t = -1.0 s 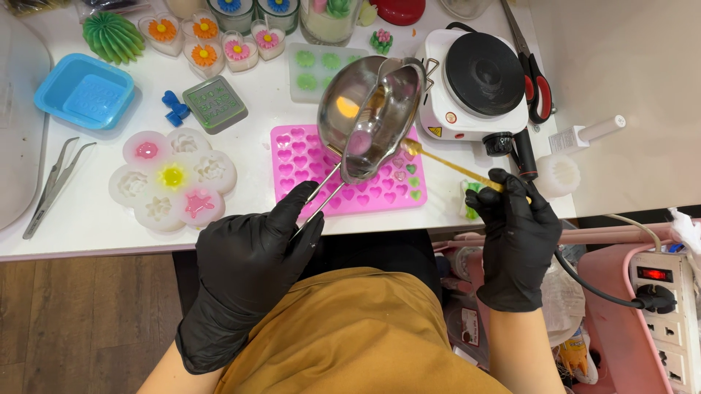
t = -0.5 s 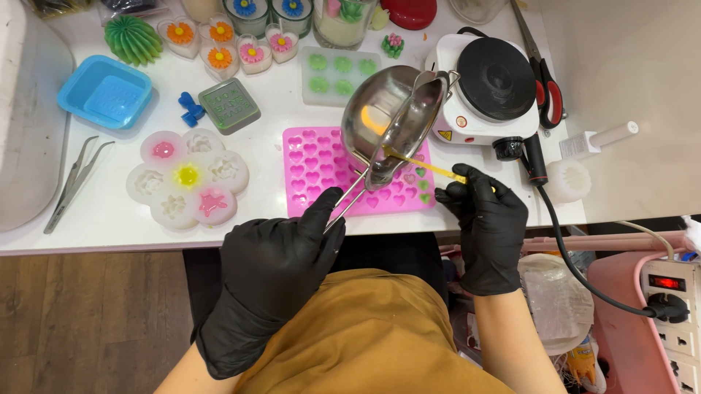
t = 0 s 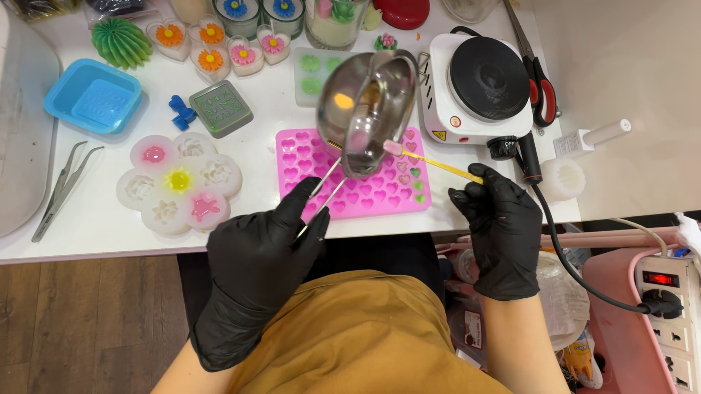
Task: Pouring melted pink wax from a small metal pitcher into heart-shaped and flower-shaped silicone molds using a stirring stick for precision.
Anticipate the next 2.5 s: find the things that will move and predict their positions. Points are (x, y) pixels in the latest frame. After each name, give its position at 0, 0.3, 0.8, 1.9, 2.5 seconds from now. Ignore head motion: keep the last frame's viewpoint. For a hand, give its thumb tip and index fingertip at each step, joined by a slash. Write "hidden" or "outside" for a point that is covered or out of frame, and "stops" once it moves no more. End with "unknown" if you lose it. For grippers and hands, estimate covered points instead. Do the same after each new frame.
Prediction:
small steel melting pitcher: (366, 107) (355, 96) stops
left hand: (318, 212)/(312, 174) (308, 207)/(299, 169) stops

